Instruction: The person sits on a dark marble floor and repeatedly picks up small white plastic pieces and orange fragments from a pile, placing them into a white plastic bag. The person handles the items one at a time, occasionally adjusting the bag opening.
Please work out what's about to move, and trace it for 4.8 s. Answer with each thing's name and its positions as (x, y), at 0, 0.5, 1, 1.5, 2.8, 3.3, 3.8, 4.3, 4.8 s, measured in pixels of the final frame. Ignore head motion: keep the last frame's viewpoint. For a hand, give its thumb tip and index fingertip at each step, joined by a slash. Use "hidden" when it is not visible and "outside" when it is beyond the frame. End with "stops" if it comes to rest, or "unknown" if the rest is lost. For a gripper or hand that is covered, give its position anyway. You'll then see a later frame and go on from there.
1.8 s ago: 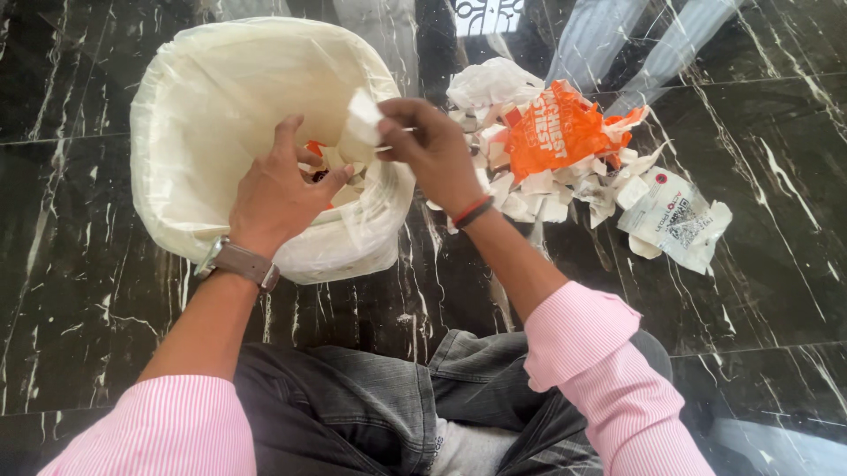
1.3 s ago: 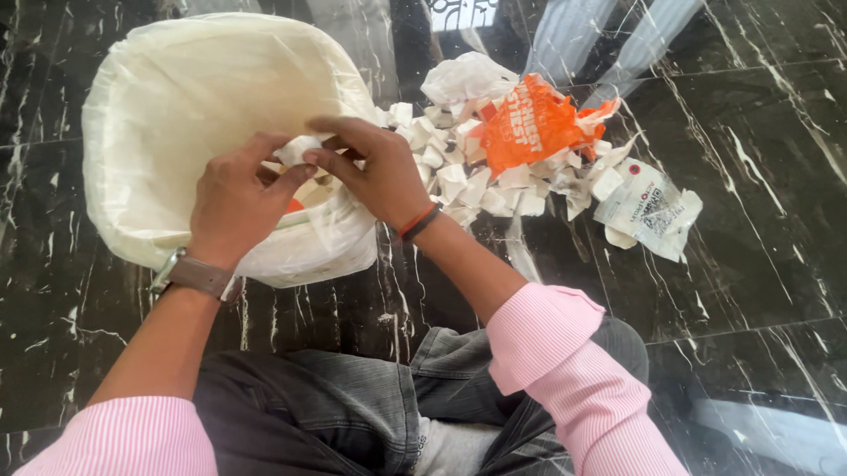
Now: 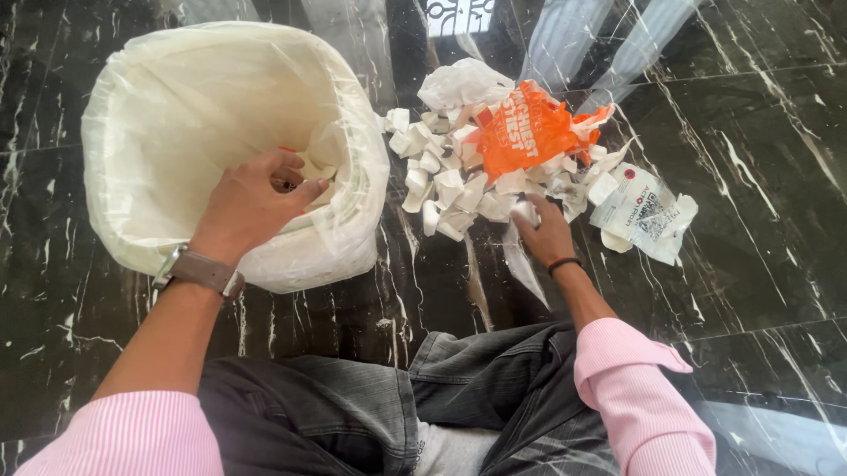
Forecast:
small white plastic piece: (525, 212) (388, 128) (298, 152) (290, 168) (293, 170) (287, 170) hidden hidden hidden
small white plastic piece: hidden (531, 216) (531, 216) (531, 216) (518, 208) (382, 146) (282, 174) (301, 160) hidden
left hand: (322, 185)/(299, 165) (329, 190)/(290, 146) (317, 185)/(286, 132) (305, 191)/(283, 147) (314, 191)/(280, 156) (316, 191)/(280, 157) (305, 182)/(304, 159) (311, 175)/(307, 182) (319, 183)/(299, 162)
right hand: (514, 216)/(531, 192) (430, 112)/(404, 100) (310, 163)/(312, 127) (513, 240)/(522, 219) (518, 215)/(516, 208) (389, 150)/(390, 126) (304, 162)/(298, 154) (336, 192)/(350, 143) (505, 236)/(506, 231)

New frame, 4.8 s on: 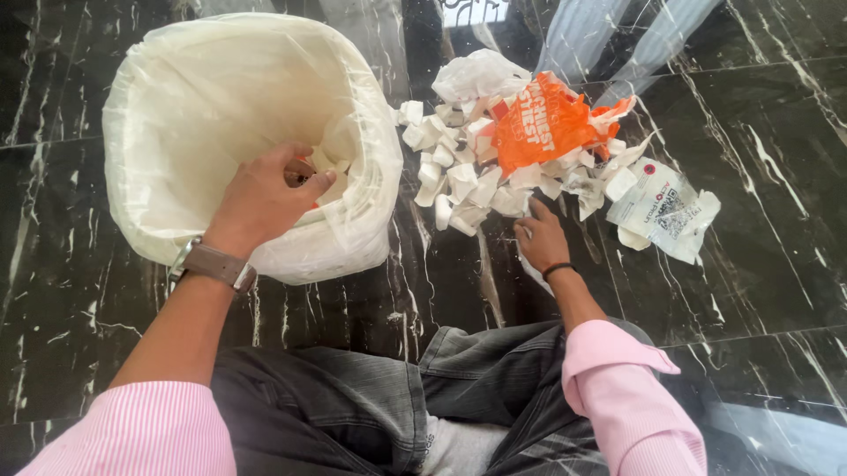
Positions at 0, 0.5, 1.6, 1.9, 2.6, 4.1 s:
small white plastic piece: (511, 201) (524, 214) (420, 150) (296, 145) (299, 148) hidden
small white plastic piece: hidden hidden hidden (501, 217) (501, 217) (378, 128)
left hand: (330, 175)/(311, 155) (331, 174)/(312, 161) (331, 172)/(311, 160) (336, 178)/(287, 113) (318, 162)/(314, 159) (343, 182)/(279, 105)
right hand: (517, 230)/(518, 225) (510, 222)/(522, 215) (439, 155)/(446, 141) (338, 140)/(330, 127) (340, 180)/(333, 141) (386, 155)/(405, 131)

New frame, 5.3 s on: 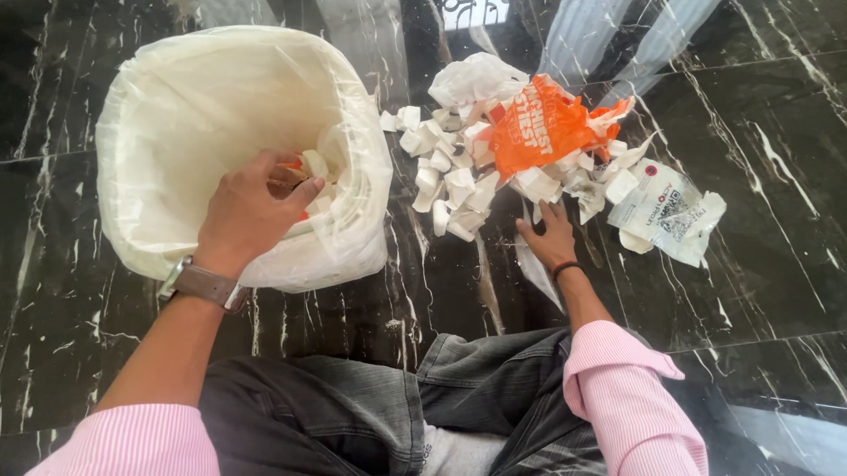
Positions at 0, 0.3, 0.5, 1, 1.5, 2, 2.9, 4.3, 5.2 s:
small white plastic piece: (536, 185) (539, 194) (536, 214) (537, 207) (542, 205) (536, 209) (526, 213) hidden (308, 159)
left hand: (317, 184)/(297, 165) (315, 183)/(297, 167) (316, 182)/(297, 166) (315, 181)/(297, 167) (313, 181)/(297, 170) (315, 180)/(299, 171) (308, 176)/(297, 173) (295, 180)/(297, 182) (310, 173)/(289, 169)
right hand: (520, 224)/(541, 203) (549, 202)/(560, 205) (554, 207)/(567, 200) (549, 207)/(548, 196) (525, 210)/(545, 199) (538, 209)/(539, 200) (536, 207)/(530, 207) (287, 148)/(290, 116) (516, 237)/(532, 209)

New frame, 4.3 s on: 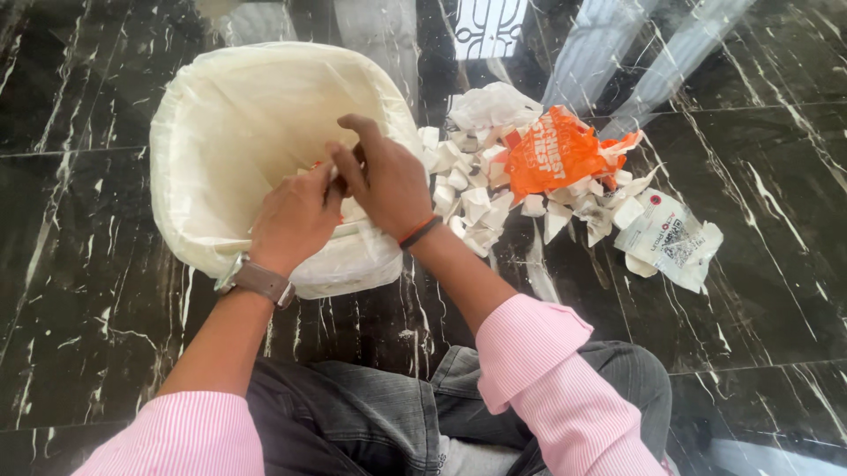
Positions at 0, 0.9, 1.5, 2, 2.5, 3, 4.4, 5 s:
bin lined with white plastic bag: (287, 168) (287, 168) (287, 168) (287, 168) (287, 168) (287, 168) (318, 181) (312, 162)
small white plastic piece: (556, 219) (556, 219) (559, 223) (528, 211) (332, 163) (331, 174) hidden hidden
left hand: (340, 181)/(340, 183) (355, 175)/(332, 170) (355, 176)/(338, 173) (354, 175)/(339, 180) (363, 186)/(338, 181) (359, 183)/(338, 152) (366, 272)/(326, 274) (366, 203)/(349, 199)
right hand: (339, 149)/(345, 120) (530, 252)/(545, 225) (546, 229)/(573, 222) (555, 189)/(529, 222) (347, 128)/(365, 165) (339, 138)/(351, 173) (524, 256)/(529, 251) (476, 281)/(482, 255)

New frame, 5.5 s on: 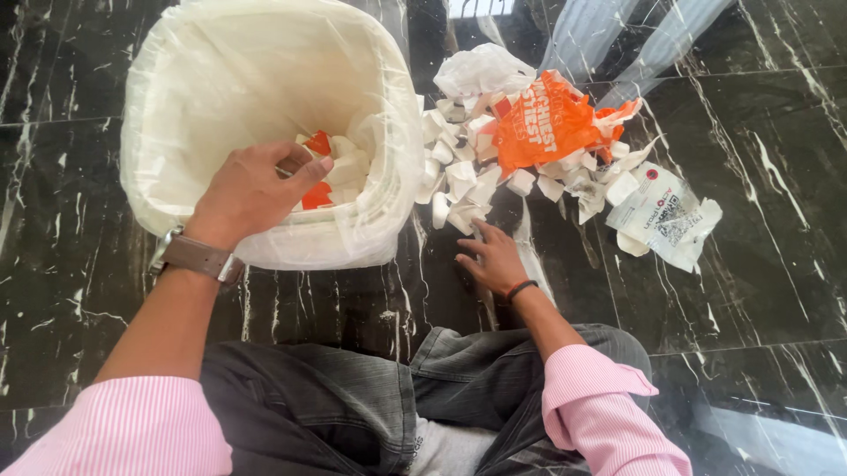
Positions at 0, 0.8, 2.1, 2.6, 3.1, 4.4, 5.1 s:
small white plastic scrap: hidden hidden (500, 232) (500, 222) (442, 148) hidden hidden
small white plastic piece: (466, 218) (466, 218) (466, 218) (466, 218) (466, 218) (466, 218) (472, 245)
left hand: (327, 164)/(308, 170) (295, 145)/(282, 151) (285, 136)/(274, 149) (287, 135)/(276, 147) (284, 137)/(275, 149) (294, 140)/(283, 151) (290, 132)/(282, 144)
right hand: (460, 259)/(462, 242) (463, 261)/(469, 245) (501, 233)/(494, 224) (493, 229)/(501, 213) (438, 164)/(456, 137) (453, 266)/(463, 238) (468, 249)/(473, 232)

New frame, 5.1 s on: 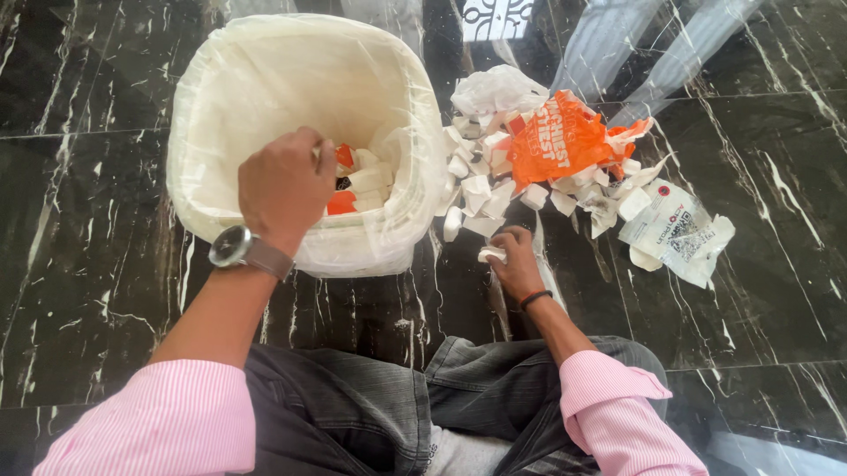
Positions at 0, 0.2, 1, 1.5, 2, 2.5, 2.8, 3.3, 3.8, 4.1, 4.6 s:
small white plastic piece: (492, 254) (490, 258) (479, 175) (359, 139) (332, 122) (341, 151) (345, 153) (345, 146) hidden hidden hidden
small white plastic piece: hidden hidden hidden hidden hidden hidden hidden (501, 209) (509, 207) (508, 221) (514, 222)
left hand: (328, 140)/(319, 151) (341, 152)/(332, 152) (342, 147)/(333, 161) (358, 156)/(352, 124) (338, 136)/(326, 152) (354, 168)/(338, 172) (361, 169)/(337, 171) (361, 160)/(334, 169) (357, 172)/(328, 125) (352, 158)/(330, 151) (349, 154)/(339, 160)
right hand: (488, 257)/(494, 241) (486, 261)/(491, 240) (471, 182)/(479, 164) (366, 147)/(358, 132) (382, 213)/(391, 153) (487, 254)/(496, 233) (487, 255)/(486, 236) (479, 259)/(490, 229) (531, 219)/(522, 212) (532, 231)/(544, 224) (516, 233)/(531, 230)

